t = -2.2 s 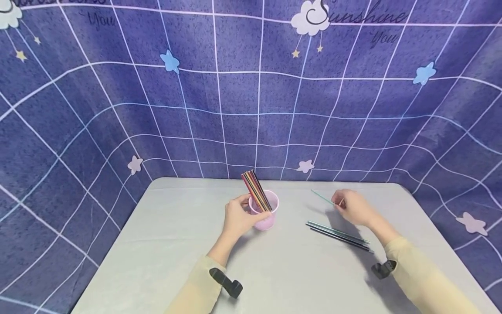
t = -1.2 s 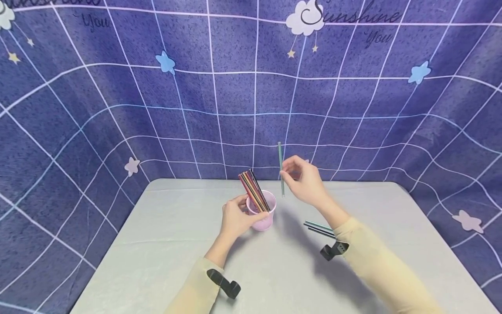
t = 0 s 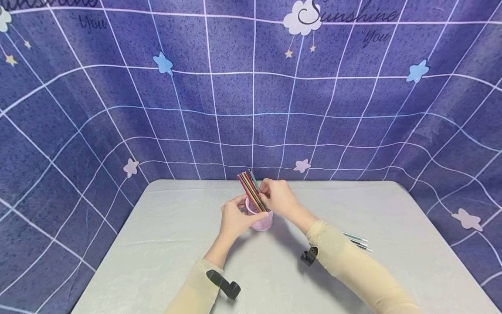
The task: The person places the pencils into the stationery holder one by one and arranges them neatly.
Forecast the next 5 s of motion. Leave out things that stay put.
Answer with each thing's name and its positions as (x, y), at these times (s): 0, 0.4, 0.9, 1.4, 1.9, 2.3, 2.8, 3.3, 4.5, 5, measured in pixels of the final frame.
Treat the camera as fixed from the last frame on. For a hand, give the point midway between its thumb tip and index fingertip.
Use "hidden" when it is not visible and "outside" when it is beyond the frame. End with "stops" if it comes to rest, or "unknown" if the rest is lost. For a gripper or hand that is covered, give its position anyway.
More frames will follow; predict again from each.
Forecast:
light teal pencil: (346, 234) (346, 234) (346, 234) (346, 234) (346, 234) (346, 234) (335, 232) (326, 198) (263, 189) (260, 193)
right hand: (256, 193) (255, 194) (259, 190) (294, 186) (322, 210) (323, 225) (323, 225) (321, 193) (258, 185) (255, 193)

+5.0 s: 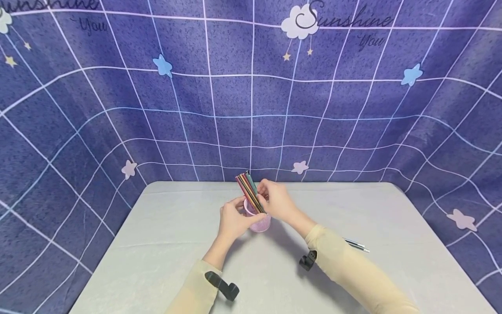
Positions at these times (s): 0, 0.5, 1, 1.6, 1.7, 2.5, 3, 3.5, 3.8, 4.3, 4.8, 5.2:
dark blue pencil: (348, 242) (348, 242) (348, 242) (348, 242) (348, 242) (331, 235) (330, 231) (320, 188) (294, 174) (266, 182) (259, 192) (256, 193)
right hand: (253, 194) (252, 195) (266, 185) (303, 185) (308, 189) (313, 229) (315, 227) (308, 181) (289, 168) (262, 174) (253, 187) (249, 191)

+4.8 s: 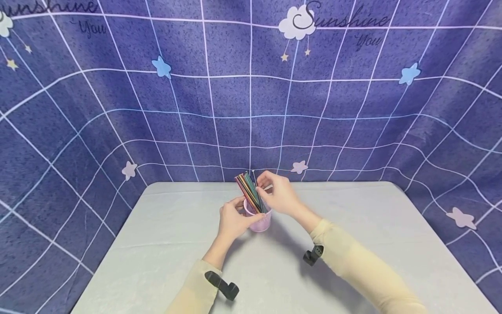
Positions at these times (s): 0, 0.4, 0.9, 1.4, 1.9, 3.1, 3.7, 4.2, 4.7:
dark navy pencil: (348, 243) (348, 243) (348, 243) (348, 243) (348, 243) (348, 243) (336, 232) (321, 197) (284, 172)
right hand: (252, 187) (248, 191) (247, 191) (260, 186) (295, 182) (323, 230) (319, 227) (304, 191) (269, 167)

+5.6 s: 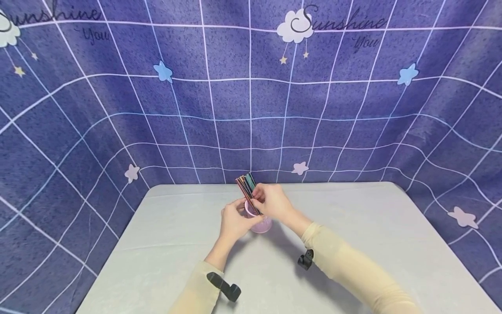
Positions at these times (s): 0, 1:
right hand: (248, 199) (249, 187)

